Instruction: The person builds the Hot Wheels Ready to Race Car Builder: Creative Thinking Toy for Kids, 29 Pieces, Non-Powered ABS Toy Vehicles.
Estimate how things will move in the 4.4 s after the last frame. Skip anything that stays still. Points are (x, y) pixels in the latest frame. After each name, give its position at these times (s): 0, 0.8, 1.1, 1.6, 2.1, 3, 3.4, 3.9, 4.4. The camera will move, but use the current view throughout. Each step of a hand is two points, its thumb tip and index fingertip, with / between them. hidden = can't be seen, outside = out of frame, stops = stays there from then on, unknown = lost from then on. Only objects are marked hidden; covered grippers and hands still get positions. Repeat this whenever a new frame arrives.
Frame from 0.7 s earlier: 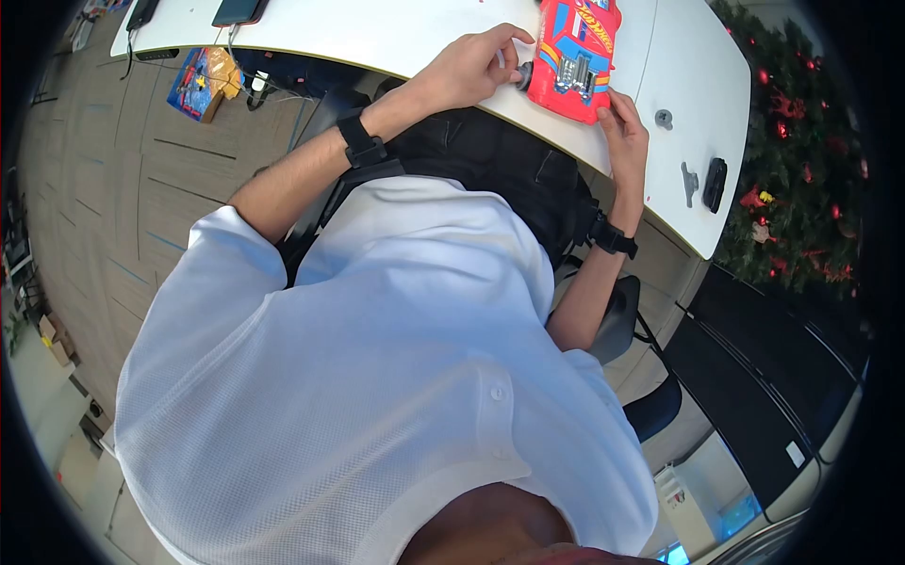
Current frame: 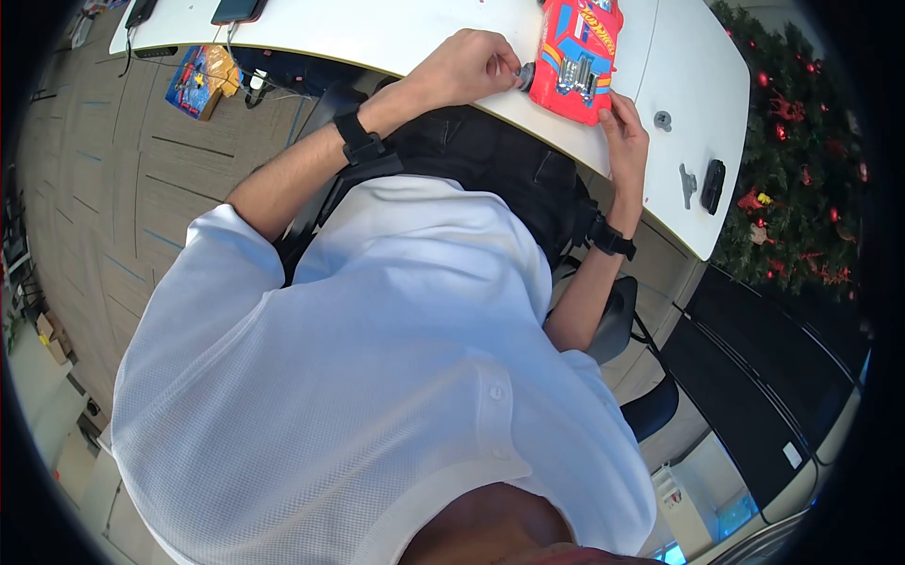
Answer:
red and yellow toy car: (577, 54) (573, 56) (579, 52) (585, 52) (577, 60) (571, 63) (564, 55) (553, 54) (549, 50)
flat gray bumper piece: (687, 185) (687, 185) (687, 185) (687, 185) (687, 185) (687, 185) (686, 175) (674, 179) (607, 117)
left hand: (515, 77)/(509, 66) (515, 93)/(505, 78) (543, 73)/(560, 55) (537, 93)/(617, 75) (548, 93)/(624, 66) (572, 120)/(648, 85) (560, 104)/(637, 70) (556, 98)/(631, 66) (556, 101)/(629, 64)
right hand: (596, 103)/(603, 85) (600, 108)/(602, 89) (605, 109)/(605, 93) (577, 139)/(627, 87) (575, 146)/(605, 95) (642, 125)/(621, 113) (673, 168)/(692, 171) (669, 175)/(683, 171) (603, 124)/(617, 105)

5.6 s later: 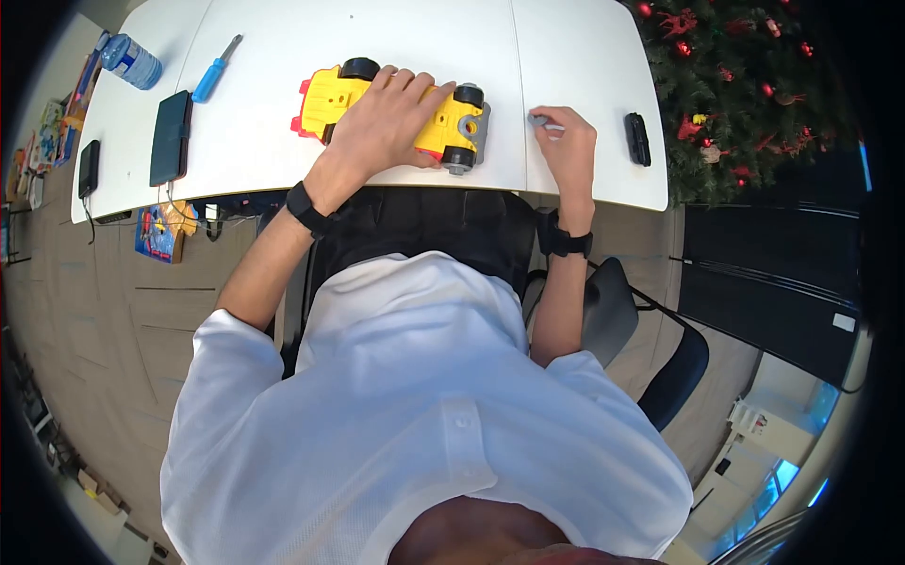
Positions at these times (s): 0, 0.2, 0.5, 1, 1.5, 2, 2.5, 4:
red and yellow toy car: (390, 116) (389, 116) (387, 117) (390, 120) (387, 117) (385, 117) (387, 114) (449, 81)
gray plastic screw: (540, 120) (501, 119) (474, 128) (473, 135) (469, 134) (469, 130) (464, 119) hidden
left hand: (431, 151)/(453, 80) (431, 150)/(452, 81) (430, 149)/(450, 80) (429, 153)/(455, 86) (431, 150)/(452, 84) (428, 154)/(450, 85) (425, 137)/(443, 78) (449, 115)/(485, 54)
right hand: (538, 122)/(537, 105) (494, 122)/(499, 101) (483, 134)/(473, 115) (505, 113)/(505, 115) (477, 135)/(463, 120) (471, 136)/(470, 114) (443, 157)/(451, 106) (622, 147)/(640, 149)

